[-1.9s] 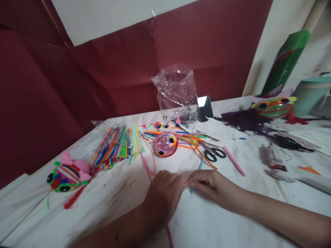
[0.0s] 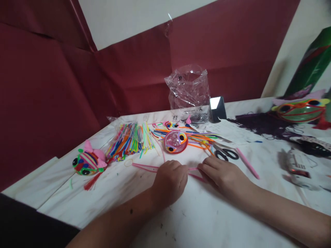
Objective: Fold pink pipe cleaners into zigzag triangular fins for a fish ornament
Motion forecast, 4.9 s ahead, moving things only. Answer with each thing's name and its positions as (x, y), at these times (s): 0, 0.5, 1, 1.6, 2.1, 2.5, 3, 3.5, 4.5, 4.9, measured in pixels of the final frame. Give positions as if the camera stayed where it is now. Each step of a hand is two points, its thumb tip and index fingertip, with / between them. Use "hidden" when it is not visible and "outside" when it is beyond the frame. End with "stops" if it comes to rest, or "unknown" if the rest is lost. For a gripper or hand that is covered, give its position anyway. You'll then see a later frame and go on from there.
pink pipe cleaner: (173, 169) (176, 176) (178, 171) (182, 170) (185, 185) (191, 191) (194, 191) (191, 193) (197, 197) (199, 200)
left hand: (185, 172)/(186, 176) (189, 173)/(189, 179) (185, 168)/(185, 176) (187, 167)/(188, 172) (186, 161)/(183, 167) (196, 175)/(192, 180) (196, 174)/(190, 176) (196, 174)/(194, 181) (202, 181)/(203, 189) (205, 190)/(199, 194)
right hand: (203, 170)/(203, 176) (202, 165)/(203, 173) (199, 160)/(200, 168) (197, 168)/(202, 177) (210, 155)/(201, 157) (200, 171)/(206, 177) (200, 165)/(205, 174) (201, 164)/(207, 174) (200, 172)/(205, 179) (199, 168)/(204, 178)

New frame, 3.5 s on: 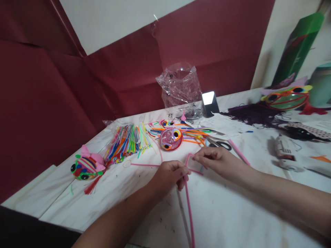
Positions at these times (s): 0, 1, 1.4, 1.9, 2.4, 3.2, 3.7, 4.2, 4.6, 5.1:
pink pipe cleaner: (186, 186) (191, 189) (193, 192) (185, 187) (185, 185) (192, 181) (195, 179) (193, 179) (197, 179) (196, 182)
left hand: (189, 168)/(189, 175) (195, 174)/(197, 181) (199, 182)/(193, 187) (191, 173)/(189, 175) (185, 169)/(182, 169) (189, 170)/(186, 173) (186, 166)/(184, 169) (185, 166)/(182, 164) (186, 167)/(183, 166) (192, 172)/(189, 174)
right hand: (194, 158)/(200, 167) (191, 165)/(197, 172) (191, 162)/(197, 171) (195, 153)/(199, 161) (195, 156)/(198, 165) (192, 158)/(193, 163) (192, 160)/(196, 170) (191, 161)/(197, 169) (191, 163)/(196, 169) (192, 162)/(194, 167)

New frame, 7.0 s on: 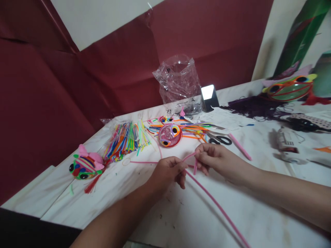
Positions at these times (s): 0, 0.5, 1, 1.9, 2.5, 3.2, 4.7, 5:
pink pipe cleaner: (190, 175) (193, 176) (193, 176) (191, 172) (185, 165) (191, 171) stops
left hand: (189, 163)/(185, 170) (193, 169)/(185, 168) (192, 167)/(182, 166) (191, 167)/(184, 166) (184, 162)/(175, 160) (190, 168)/(181, 162) (187, 167)/(179, 159) (186, 167)/(178, 158)
right hand: (192, 155)/(198, 160) (193, 154)/(198, 159) (193, 156)/(198, 160) (193, 154)/(199, 160) (190, 162)/(193, 165) (191, 162)/(195, 169) (189, 163)/(191, 170) (190, 173)/(188, 176)

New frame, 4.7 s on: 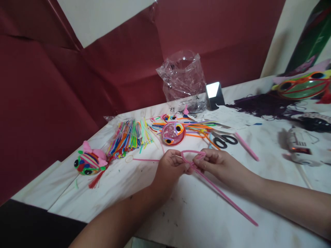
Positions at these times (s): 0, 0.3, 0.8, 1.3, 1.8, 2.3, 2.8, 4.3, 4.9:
left hand: (191, 165)/(182, 157) (190, 165)/(181, 156) (190, 164)/(181, 155) (188, 171)/(184, 161) (191, 177)/(192, 169) (188, 174)/(187, 168) (191, 174)/(192, 171) (189, 166)/(184, 161) (193, 174)/(193, 167)
right hand: (193, 162)/(195, 169) (194, 171)/(191, 174) (190, 171)/(195, 174) (196, 151)/(200, 163) (197, 166)/(201, 175) (194, 160)/(195, 167) (193, 162)/(199, 176) (196, 151)/(202, 163) (196, 161)/(198, 166)

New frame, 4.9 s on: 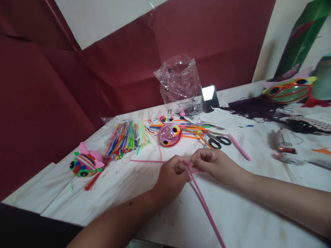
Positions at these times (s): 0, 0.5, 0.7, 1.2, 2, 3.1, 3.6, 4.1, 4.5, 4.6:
pink pipe cleaner: (191, 174) (192, 175) (189, 169) (182, 162) (188, 166) (184, 160) stops
left hand: (188, 174)/(189, 167) (189, 175)/(191, 176) (186, 168)/(184, 164) (181, 160)/(172, 156) (188, 165)/(177, 162) (189, 166)/(180, 164) (183, 159)/(175, 158) (187, 163)/(179, 155) (181, 155)/(181, 164) (182, 156)/(181, 163)
right hand: (192, 161)/(194, 166) (192, 165)/(195, 170) (193, 154)/(196, 164) (188, 165)/(191, 168) (186, 170)/(186, 172) (186, 169)/(190, 172) (187, 166)/(188, 171) (188, 167)/(195, 174) (190, 167)/(198, 174) (190, 166)/(198, 174)

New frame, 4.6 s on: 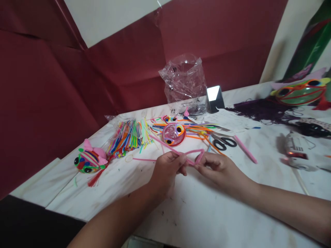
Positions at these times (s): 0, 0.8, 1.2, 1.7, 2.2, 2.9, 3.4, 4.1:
pink pipe cleaner: (188, 158) (189, 157) (190, 157) (190, 158) (191, 158) (203, 181) (198, 165) (190, 157)
left hand: (186, 155)/(185, 162) (184, 156)/(186, 163) (190, 162)/(190, 162) (190, 161)/(188, 163) (186, 157)/(185, 162) (199, 176)/(193, 179) (189, 162)/(187, 167) (184, 155)/(180, 160)
right hand: (195, 166)/(203, 174) (193, 166)/(201, 174) (195, 168)/(199, 173) (194, 170)/(196, 175) (193, 166)/(196, 175) (202, 163)/(191, 160) (197, 170)/(198, 176) (192, 170)/(195, 178)

